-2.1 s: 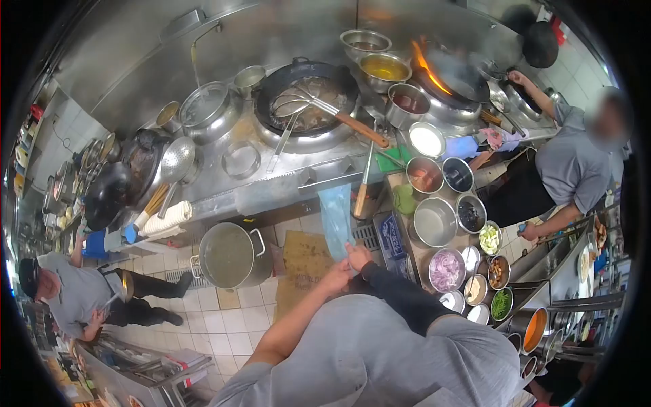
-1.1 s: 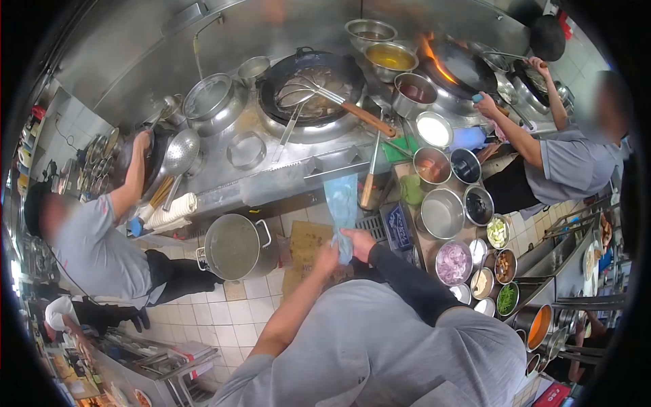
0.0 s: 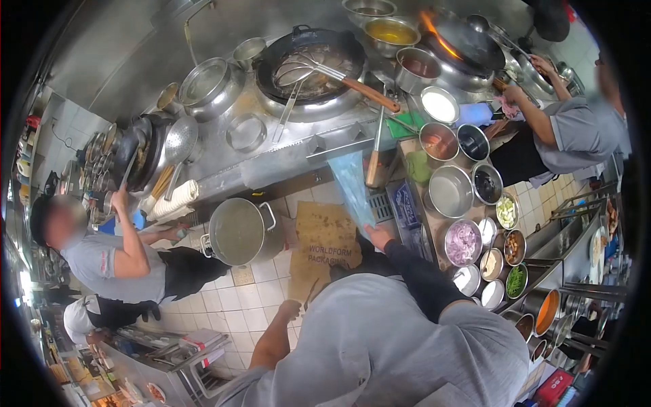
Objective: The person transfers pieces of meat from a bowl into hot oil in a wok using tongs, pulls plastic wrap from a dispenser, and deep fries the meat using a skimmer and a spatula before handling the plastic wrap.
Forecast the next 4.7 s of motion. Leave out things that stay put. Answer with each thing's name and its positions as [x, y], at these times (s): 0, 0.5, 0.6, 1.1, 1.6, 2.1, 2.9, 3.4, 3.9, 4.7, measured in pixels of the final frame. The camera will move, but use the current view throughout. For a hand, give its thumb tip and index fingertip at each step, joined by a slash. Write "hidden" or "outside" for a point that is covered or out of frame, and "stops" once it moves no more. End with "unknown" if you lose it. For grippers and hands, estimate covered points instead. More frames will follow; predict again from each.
light blue cloth: [352, 188] [342, 188] [342, 185] [345, 169] stops
left hand: [302, 310]/[301, 310] [331, 233]/[335, 232] [334, 230]/[337, 229] [309, 298]/[309, 300] [308, 286]/[309, 287] [305, 290]/[307, 292] [303, 286]/[303, 282] [303, 295]/[303, 293] [311, 310]/[311, 311] [317, 306]/[315, 303]
right hand: [366, 225]/[370, 232] [324, 230]/[324, 232] [324, 230]/[328, 230] [392, 250]/[394, 252] [392, 255]/[395, 255] [389, 257]/[392, 259] [385, 256]/[389, 258] [386, 257]/[389, 257] [373, 198]/[377, 194] [374, 173]/[379, 163]

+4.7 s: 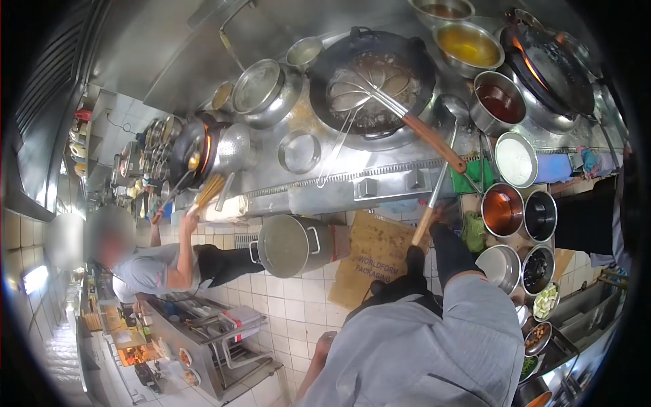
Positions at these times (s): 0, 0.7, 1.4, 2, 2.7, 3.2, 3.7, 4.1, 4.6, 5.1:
wire skimmer with wooden handle: [402, 113] [402, 113] [402, 113] [402, 113] [401, 114] [373, 110] [330, 118] [329, 124] [339, 128] [352, 128]
fine mesh strainer with metal handle: [349, 120] [349, 120] [349, 120] [349, 120] [349, 120] [349, 120] [353, 114] [379, 111] [404, 71] [425, 83]
left hand: [337, 338]/[336, 333] [333, 326]/[335, 327] [324, 340]/[326, 344] [322, 335]/[322, 339] [377, 256]/[381, 250] [400, 161]/[399, 166] [336, 172]/[334, 178] [339, 177]/[337, 182] [367, 182]/[362, 186] [382, 185]/[378, 188]
right hand: [428, 218]/[438, 205] [408, 280]/[411, 277] [349, 277]/[351, 279] [395, 286]/[397, 288] [462, 161]/[460, 156] [399, 193]/[394, 173] [316, 196]/[319, 183] [358, 159]/[375, 148] [423, 134]/[429, 130] [430, 148]/[432, 152]

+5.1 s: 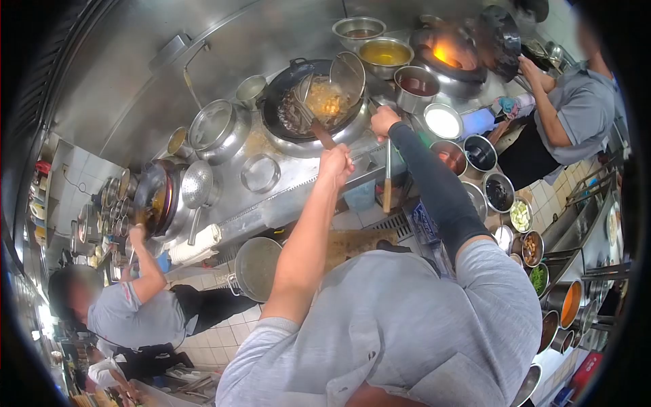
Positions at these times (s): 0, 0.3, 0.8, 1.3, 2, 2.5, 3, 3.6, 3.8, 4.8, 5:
wire skimmer with wooden handle: [312, 120] [317, 118] [325, 113] [318, 116] [313, 116] [307, 118] [304, 124] [293, 120] [288, 122] [292, 131] [292, 137]
fine mesh strainer with metal handle: [357, 88] [358, 84] [359, 83] [358, 86] [359, 86] [356, 84] [343, 84] [341, 84] [344, 81] [329, 86] [321, 93]
left hand: [348, 148]/[346, 151] [353, 143]/[348, 145] [365, 133]/[362, 138] [359, 135]/[354, 139] [348, 137]/[344, 140] [339, 140]/[334, 144] [342, 137]/[338, 143] [322, 142]/[317, 146] [319, 145]/[314, 149] [329, 154]/[324, 151] [326, 156]/[324, 156]
right hand: [374, 121]/[376, 125] [385, 120]/[383, 118] [380, 119]/[378, 120] [379, 116]/[380, 107] [386, 121]/[383, 112] [380, 121]/[378, 112] [370, 121]/[363, 117] [361, 117]/[356, 117] [368, 114]/[363, 113] [363, 124]/[360, 116] [351, 129]/[349, 121]

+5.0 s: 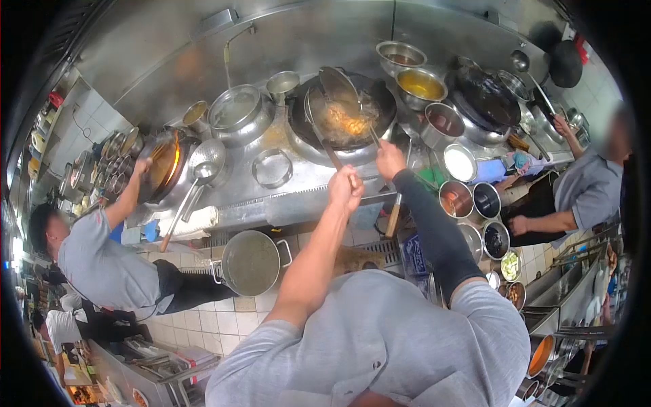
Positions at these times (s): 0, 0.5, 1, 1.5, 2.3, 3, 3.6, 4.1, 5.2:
fine mesh strainer with metal handle: [355, 107] [349, 116] [387, 111] [376, 126] [352, 114] [385, 98] [368, 93] [371, 95] [383, 109]
left hand: [354, 170]/[351, 169] [346, 167]/[343, 165] [352, 170]/[347, 169] [354, 171]/[351, 170] [353, 159]/[347, 167] [339, 153]/[342, 152] [339, 159]/[341, 159] [339, 160]/[337, 163] [328, 170]/[329, 169]
right hand: [381, 150]/[380, 141] [383, 162]/[382, 153] [400, 157]/[402, 149] [383, 170]/[384, 160] [371, 168]/[371, 160] [404, 136]/[405, 128] [388, 133]/[389, 127] [391, 137]/[394, 132] [407, 141]/[404, 137]

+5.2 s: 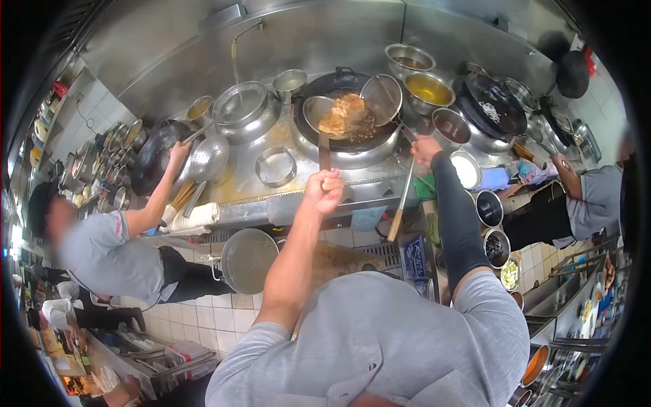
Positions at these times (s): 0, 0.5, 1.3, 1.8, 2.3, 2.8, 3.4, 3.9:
wire skimmer with wooden handle: [324, 142] [332, 143] [333, 142] [341, 146] stops
fine mesh strainer with metal handle: [391, 112] [390, 114] [388, 121] [386, 122] [382, 124] stops
left hand: [333, 172]/[335, 171] [335, 172]/[339, 171] [356, 163]/[359, 161] [368, 168]/[371, 173] [375, 156]/[381, 168] [294, 314]/[296, 310] [299, 291]/[305, 289] [311, 334]/[308, 335]
right hand: [414, 146]/[410, 142] [409, 142]/[407, 137] [401, 152]/[399, 154] [399, 150]/[396, 149] [390, 150]/[388, 153] [423, 212]/[419, 212] [385, 268]/[383, 268] [394, 274]/[392, 274]

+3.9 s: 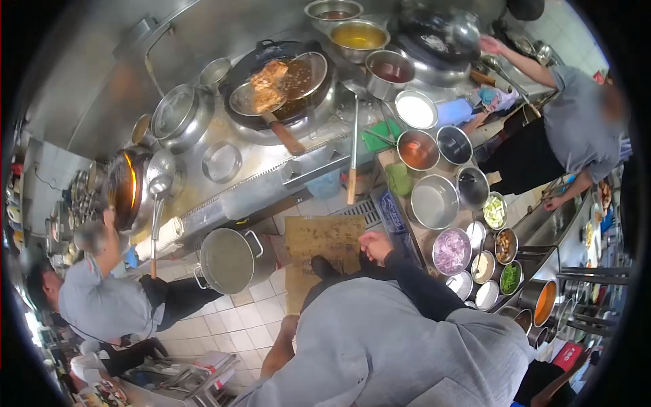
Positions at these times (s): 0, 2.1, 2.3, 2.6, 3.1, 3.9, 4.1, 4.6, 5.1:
long steel ladle with wooden grip: [355, 142] [362, 115] [351, 103] [308, 80] [315, 85] [314, 78] [301, 73] [293, 73] [294, 74]
left hand: [301, 317]/[300, 318] [289, 302]/[286, 297] [285, 258]/[287, 257] [283, 144]/[301, 146] [292, 130]/[292, 134] [285, 138]/[286, 138] stops
right hand: [362, 240]/[360, 240] [356, 173]/[359, 166] [355, 161]/[358, 152] [326, 112]/[328, 101] [341, 116]/[341, 100] [338, 108]/[338, 89] [324, 103]/[325, 90] [313, 97]/[314, 92] [318, 102]/[317, 94]

